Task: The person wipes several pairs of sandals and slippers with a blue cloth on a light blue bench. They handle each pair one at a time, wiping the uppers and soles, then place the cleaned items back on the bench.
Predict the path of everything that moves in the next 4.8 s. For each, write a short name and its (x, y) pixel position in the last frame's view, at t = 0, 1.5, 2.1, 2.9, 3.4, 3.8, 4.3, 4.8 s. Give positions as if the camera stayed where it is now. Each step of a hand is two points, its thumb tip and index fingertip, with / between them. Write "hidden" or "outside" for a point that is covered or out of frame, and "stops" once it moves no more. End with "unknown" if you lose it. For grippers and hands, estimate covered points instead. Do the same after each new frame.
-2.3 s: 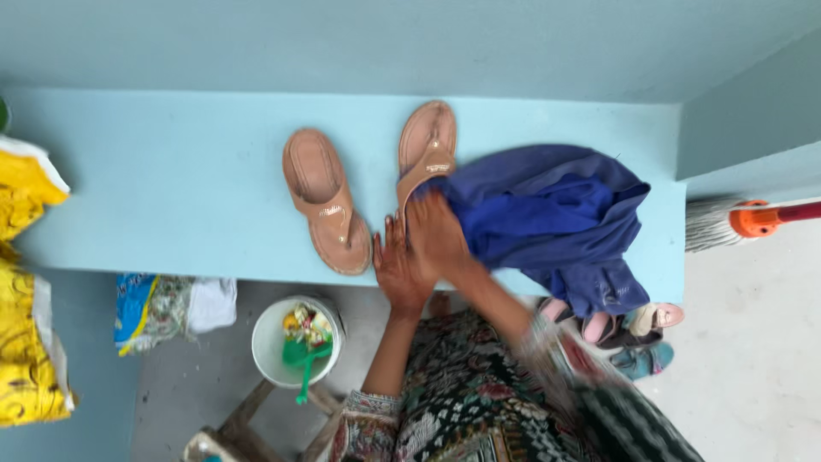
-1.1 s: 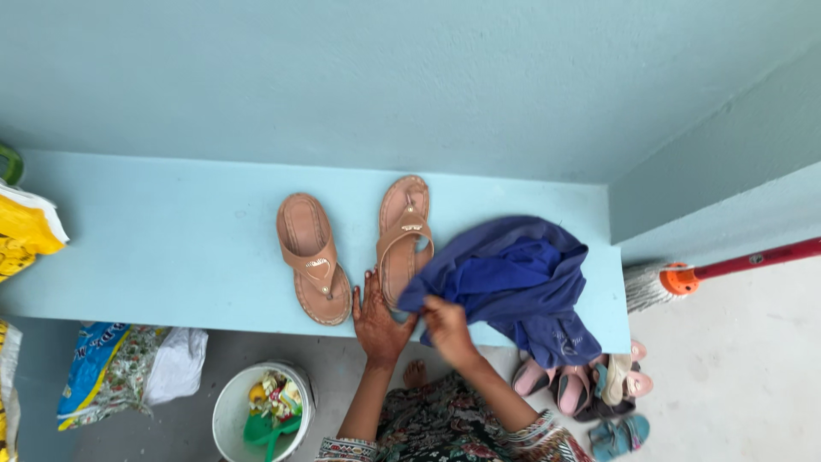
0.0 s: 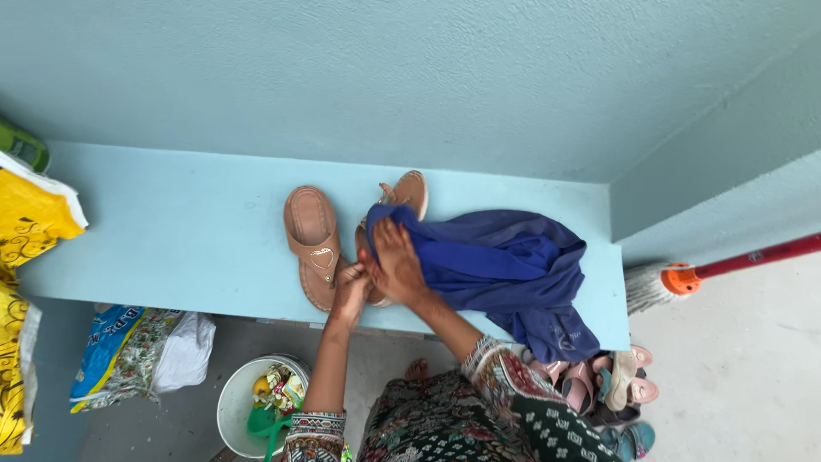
blue cloth: (494, 263) (510, 270) (509, 263) (507, 257) (506, 255) (506, 258) (510, 259) (499, 260)
tan sandal with loose toe strap: (398, 212) (394, 236) (397, 251) (380, 237) (376, 234) (386, 246) (381, 249) (381, 229)
left hand: (372, 271)/(379, 267) (399, 239)/(399, 234) (392, 259)/(393, 251) (393, 260)/(404, 251) (391, 259)/(405, 245) (384, 246)/(388, 244) (382, 227)/(387, 222) (383, 267)/(393, 255)
right hand: (368, 256)/(378, 225) (460, 284)/(451, 284) (518, 252)/(517, 236) (397, 264)/(419, 240) (395, 264)/(399, 247) (456, 232)/(459, 240) (548, 243)/(552, 235) (381, 282)/(392, 268)

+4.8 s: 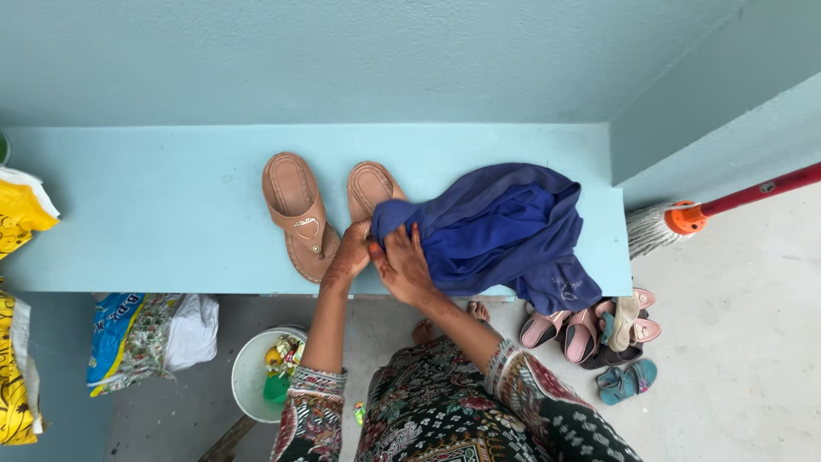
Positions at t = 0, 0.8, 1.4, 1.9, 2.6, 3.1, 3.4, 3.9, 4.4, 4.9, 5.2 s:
blue cloth: (498, 231) (499, 235) (507, 229) (503, 214) (531, 241) (521, 234) (510, 231) (502, 225) (500, 225) (505, 232) (519, 218)
tan sandal with loose toe strap: (376, 199) (381, 237) (382, 232) (375, 219) (406, 224) (394, 237) (403, 240) (387, 194) (398, 180) (390, 198) (401, 208)
left hand: (378, 238)/(389, 226) (387, 241)/(386, 229) (385, 255)/(376, 225) (414, 288)/(419, 256) (351, 229)/(348, 219) (356, 281)/(352, 270) (405, 300)/(384, 265) (399, 255)/(385, 233) (404, 258)/(392, 237) (403, 264)/(396, 247) (408, 266)/(402, 250)
right hand: (376, 253)/(387, 239) (397, 231)/(394, 220) (461, 245)/(448, 233) (510, 226)/(486, 216) (502, 284)/(499, 224) (471, 252)/(488, 215) (416, 277)/(431, 235) (473, 240)/(463, 227) (391, 262)/(398, 228) (387, 196)/(399, 165) (396, 142)/(402, 139)

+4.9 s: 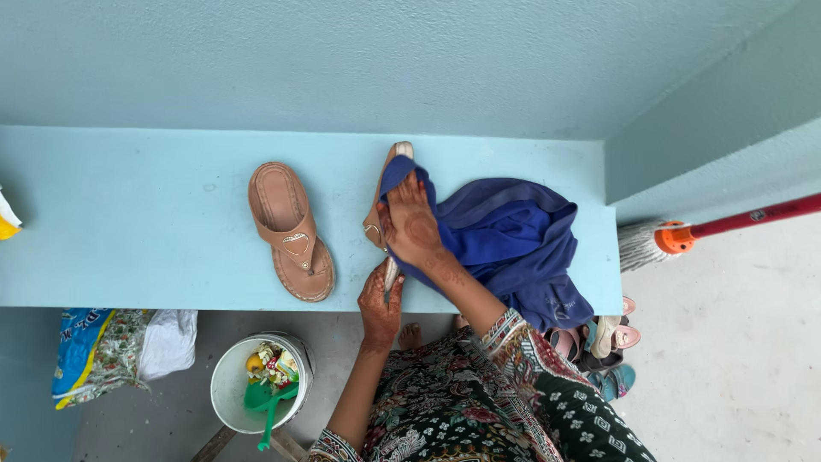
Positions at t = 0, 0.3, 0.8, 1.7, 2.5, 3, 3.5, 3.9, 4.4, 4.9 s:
blue cloth: (503, 241) (516, 227) (502, 240) (506, 238) (519, 227) (520, 228) (513, 246) (508, 252) (507, 261) (504, 261)
tan sandal with loose toe strap: (385, 208) (396, 218) (393, 210) (392, 207) (403, 215) (412, 194) (400, 246) (389, 250) (392, 247) (390, 216)
left hand: (400, 276)/(391, 258) (404, 278)/(398, 261) (404, 278)/(396, 259) (397, 275)/(392, 258) (393, 255)/(370, 236) (430, 225)/(413, 212) (441, 276)/(404, 228) (419, 286)/(419, 246) (366, 248)/(378, 220) (382, 254)/(396, 242)
right hand: (382, 206)/(394, 174) (390, 151)/(396, 147) (397, 228)/(398, 200) (388, 215)/(397, 183) (414, 152)/(413, 150) (457, 149)/(452, 145) (424, 226)/(422, 217) (417, 240)/(413, 235) (540, 260)/(521, 249) (382, 292)/(404, 247)

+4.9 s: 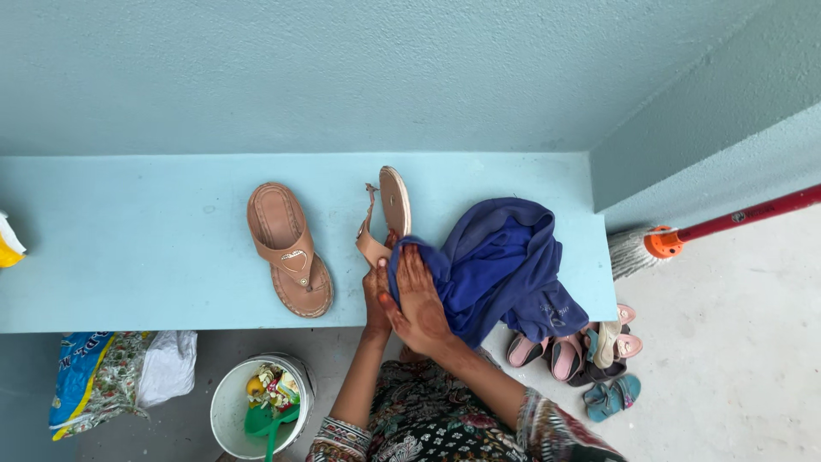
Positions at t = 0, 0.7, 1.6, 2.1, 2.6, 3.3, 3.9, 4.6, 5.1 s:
blue cloth: (500, 263) (483, 240) (477, 247) (483, 253) (462, 249) (446, 267) (418, 293) stops
tan sandal with loose toe strap: (387, 225) (382, 259) (369, 227) (378, 234) (371, 238) (361, 235) (339, 257) (291, 243) (294, 250)
tan sandal: (289, 249) (289, 249) (289, 249) (289, 249) (289, 249) (289, 249) (200, 257) (183, 256) (157, 264)
left hand: (381, 261)/(395, 250) (374, 259)/(382, 253) (378, 255)/(385, 260) (377, 252)/(381, 241) (394, 271)/(373, 244) (357, 275)/(356, 257) (242, 259)/(225, 261) (211, 240)/(206, 243) (187, 269)/(201, 261)
right hand: (383, 298)/(403, 253) (348, 216)/(353, 176) (399, 272)/(385, 235) (437, 321)/(417, 301) (505, 198)/(516, 154) (446, 222)/(452, 203) (343, 277)/(368, 248) (308, 240)/(320, 215) (343, 283)/(319, 261)

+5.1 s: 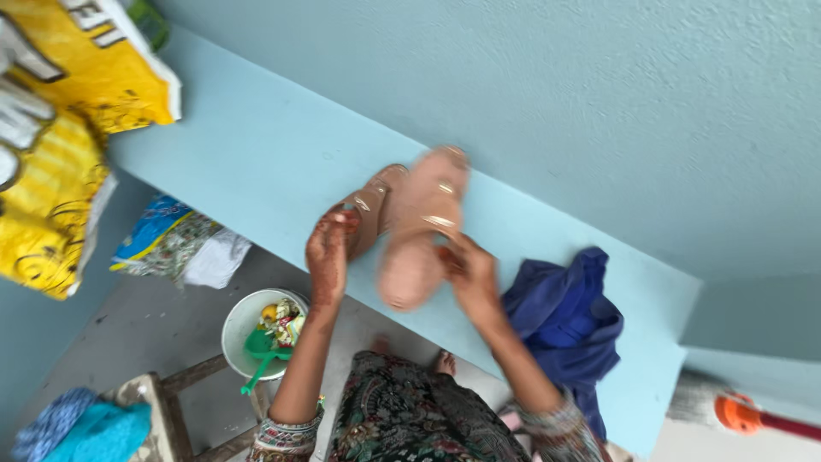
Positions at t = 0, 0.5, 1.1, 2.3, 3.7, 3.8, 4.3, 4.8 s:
tan sandal with loose toe strap: (423, 228) (416, 203) (427, 193) (225, 103) hidden hidden hidden hidden
tan sandal: (367, 212) (367, 186) (367, 165) (192, 112) hidden hidden hidden hidden
pink sandal: (543, 370) (543, 370) (543, 370) (543, 370) (543, 370) (543, 370) (543, 370) (690, 382)
pink sandal: (711, 406) (711, 406) (711, 406) (711, 406) (711, 406) (711, 406) (711, 406) (722, 422)
left hand: (341, 217)/(349, 214) (328, 204)/(335, 184) (401, 210)/(388, 195) (227, 142)/(217, 131) (743, 440)/(764, 422) (758, 457)/(777, 442) (670, 426)/(677, 417) (671, 403)/(673, 390)
right hand: (459, 273)/(442, 245) (371, 206)/(382, 197) (430, 230)/(453, 209) (255, 161)/(266, 131) (699, 456)/(730, 433) outside/(748, 444) (664, 432)/(677, 428) (694, 402)/(712, 401)

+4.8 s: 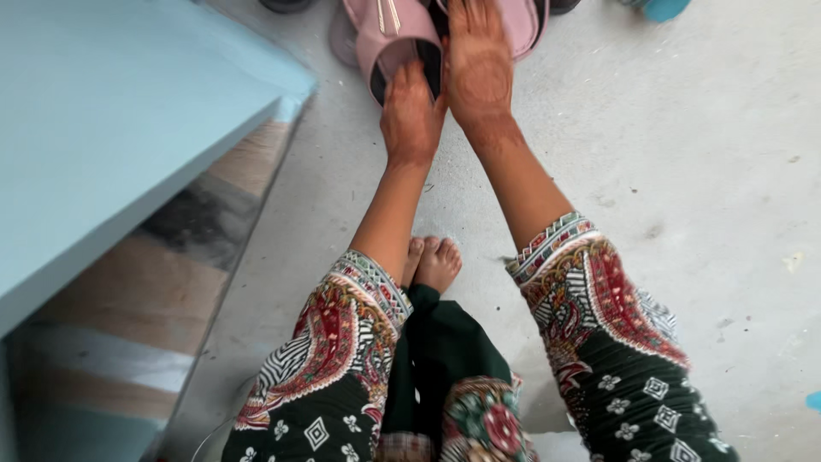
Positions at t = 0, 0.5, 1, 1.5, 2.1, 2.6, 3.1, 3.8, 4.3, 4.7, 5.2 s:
pink sandal: (395, 41) (386, 63) outside hidden hidden hidden hidden hidden hidden hidden hidden
pink sandal: (508, 23) (459, 36) (275, 386) hidden hidden hidden hidden hidden hidden hidden hidden
left hand: (444, 96)/(418, 73) (425, 121)/(405, 94) (313, 456)/(293, 398) unknown
right hand: (453, 46)/(463, 0) (453, 88)/(440, 59) (384, 447)/(362, 412) unknown

